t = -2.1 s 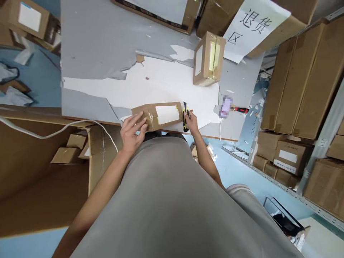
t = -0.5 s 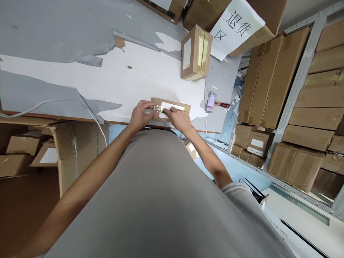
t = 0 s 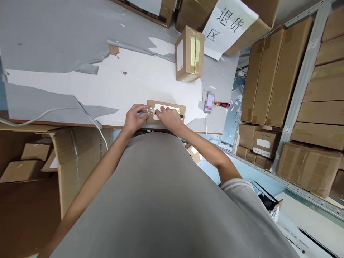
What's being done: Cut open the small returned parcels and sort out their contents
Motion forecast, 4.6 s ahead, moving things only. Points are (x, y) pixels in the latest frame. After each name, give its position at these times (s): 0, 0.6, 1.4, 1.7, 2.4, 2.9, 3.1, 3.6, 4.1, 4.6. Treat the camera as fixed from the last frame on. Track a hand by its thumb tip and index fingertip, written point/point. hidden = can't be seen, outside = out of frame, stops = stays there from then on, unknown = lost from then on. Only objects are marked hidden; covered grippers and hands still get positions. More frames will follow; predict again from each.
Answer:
small taped cardboard parcel: (166, 113) (165, 112) (157, 109) (168, 108) (164, 111) stops
black and yellow utility knife: (164, 113) (197, 119) (180, 118) (187, 113) (169, 117) (155, 118) (155, 117) (152, 123) (151, 122) (154, 128)
left hand: (152, 113)/(150, 107) (153, 111)/(148, 107) (136, 109)/(134, 103) (149, 110)/(148, 108) (154, 102)/(150, 100) (152, 103)/(152, 100) (151, 102)/(152, 100) (150, 104)/(151, 102) stops
right hand: (163, 113)/(160, 114) (197, 120)/(191, 117) (181, 113)/(178, 113) (186, 114)/(183, 109) (169, 119)/(168, 110) (153, 119)/(153, 112) (152, 118)/(151, 115) (151, 125)/(150, 123) (153, 127)/(152, 127) (157, 133)/(155, 132)

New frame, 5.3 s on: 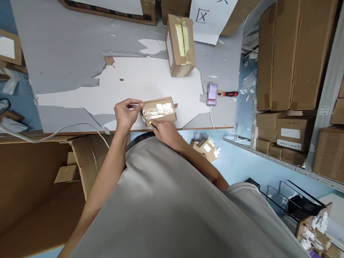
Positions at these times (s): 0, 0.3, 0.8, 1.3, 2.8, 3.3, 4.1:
small taped cardboard parcel: (159, 112) (159, 112) (159, 111) (157, 110) (160, 111) (143, 111) (153, 110)
black and yellow utility knife: (153, 125) (150, 125) (176, 123) (178, 116) (178, 122) (193, 113) (195, 112)
left hand: (143, 104)/(142, 103) (143, 104)/(142, 103) (153, 107)/(154, 99) (170, 112)/(173, 112) (172, 112)/(175, 113) (143, 115)/(147, 110) (120, 104)/(133, 112)
right hand: (155, 128)/(150, 123) (150, 126)/(149, 127) (174, 126)/(173, 118) (178, 117)/(176, 110) (177, 127)/(175, 125) (192, 113)/(194, 109) (174, 106)/(173, 108)

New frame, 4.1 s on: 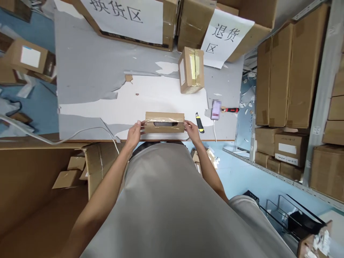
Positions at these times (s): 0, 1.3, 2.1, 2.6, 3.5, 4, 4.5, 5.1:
small taped cardboard parcel: (164, 123) (169, 122) (170, 121) (169, 120) (171, 117) (169, 133) (169, 133) (167, 129)
white foam wrapping sheet: (166, 124) (166, 124) (173, 123) (172, 122) (170, 121) (173, 120) (102, 71) (118, 94)
left hand: (139, 118)/(146, 123) (158, 131)/(157, 122) (171, 123)/(168, 122) (173, 125)/(170, 123) (167, 125)/(166, 123) (173, 118)/(174, 106) (106, 87)/(109, 83) (161, 123)/(167, 119)
right hand: (183, 120)/(181, 121) (185, 108)/(188, 113) (184, 107)/(188, 114) (185, 108)/(188, 115) (188, 110)/(188, 113) (168, 123)/(165, 112) (128, 87)/(124, 69) (172, 130)/(172, 129)

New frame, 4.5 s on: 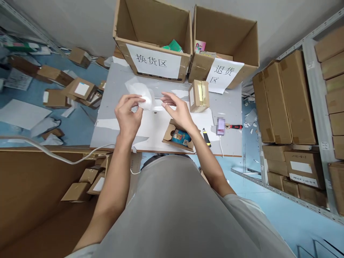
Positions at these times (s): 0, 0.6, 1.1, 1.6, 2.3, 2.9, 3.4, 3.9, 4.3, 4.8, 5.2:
white foam wrapping sheet: (140, 95) (143, 111) stops
small colorful product box: (181, 136) (181, 136) (181, 136) (181, 136) (182, 136) (182, 131) (187, 94) (194, 94) (188, 94) (181, 97) (192, 92)
left hand: (143, 104)/(145, 101) (174, 133)/(179, 130) (165, 138)/(170, 132) (171, 139)/(172, 130) (180, 136)/(176, 134) (180, 127)/(176, 129) (183, 104)/(179, 106) (182, 108)/(180, 97) (171, 100)/(171, 102) (161, 96)/(166, 93) (172, 100)/(173, 93)
right hand: (158, 103)/(157, 92) (183, 140)/(183, 140) (195, 146)/(191, 139) (190, 146)/(193, 129) (188, 148)/(190, 127) (195, 134)/(194, 127) (205, 105)/(203, 101) (200, 95)/(200, 97) (191, 99)/(200, 87) (184, 104)/(178, 96) (192, 101)/(193, 97)

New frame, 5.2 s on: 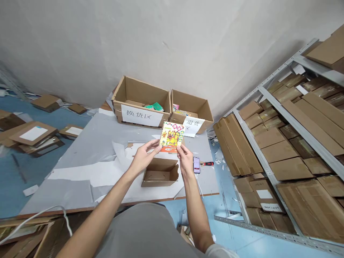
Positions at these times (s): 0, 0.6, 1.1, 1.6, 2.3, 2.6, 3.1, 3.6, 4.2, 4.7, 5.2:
small taped cardboard parcel: (161, 173) (161, 173) (161, 173) (161, 173) (161, 173) (161, 173) (161, 173) (162, 170) (159, 172) (176, 185) outside
white foam wrapping sheet: (121, 156) (121, 156) (121, 156) (130, 163) (140, 152) (153, 146) (170, 158) (160, 169) (162, 173) (176, 187) outside
small colorful product box: (172, 138) (171, 153) (192, 114) stops
left hand: (163, 146)/(161, 140) (176, 146)/(173, 147) (144, 130)/(141, 124) (140, 164)/(135, 162) (139, 157)/(140, 155) (154, 158)/(157, 144) (173, 158)/(168, 156) (153, 164)/(151, 163) (137, 170)/(141, 174) (164, 174)/(163, 177) outside
right hand: (176, 145)/(175, 142) (180, 151)/(179, 152) (177, 143)/(175, 143) (163, 154)/(164, 154) (143, 164)/(149, 151) (154, 155)/(157, 151) (167, 165)/(171, 153) (161, 172)/(158, 167) (181, 168)/(178, 171) (192, 201)/(187, 197) outside

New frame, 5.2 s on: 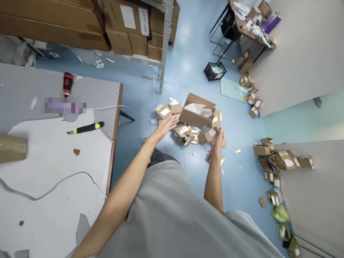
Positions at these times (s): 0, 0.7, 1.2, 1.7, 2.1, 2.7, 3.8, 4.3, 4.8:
small taped cardboard parcel: (197, 112) (194, 146) hidden hidden hidden hidden hidden hidden hidden
cardboard parcel with yellowish tape: (12, 148) (12, 148) (12, 148) outside (49, 169) (79, 163) (72, 170) (83, 169) (90, 167)
left hand: (174, 116)/(178, 117) (89, 148)/(101, 147) outside outside (53, 190)/(38, 208) (72, 181)/(68, 184) (58, 195)/(62, 196) (51, 201)/(60, 198) (79, 188)/(74, 190)
right hand: (221, 130)/(215, 127) (133, 119)/(138, 122) outside/(0, 146) outside (63, 155)/(34, 156) (78, 154)/(76, 151) (66, 158)/(75, 154) (54, 155)/(69, 153) (85, 153)/(80, 155)

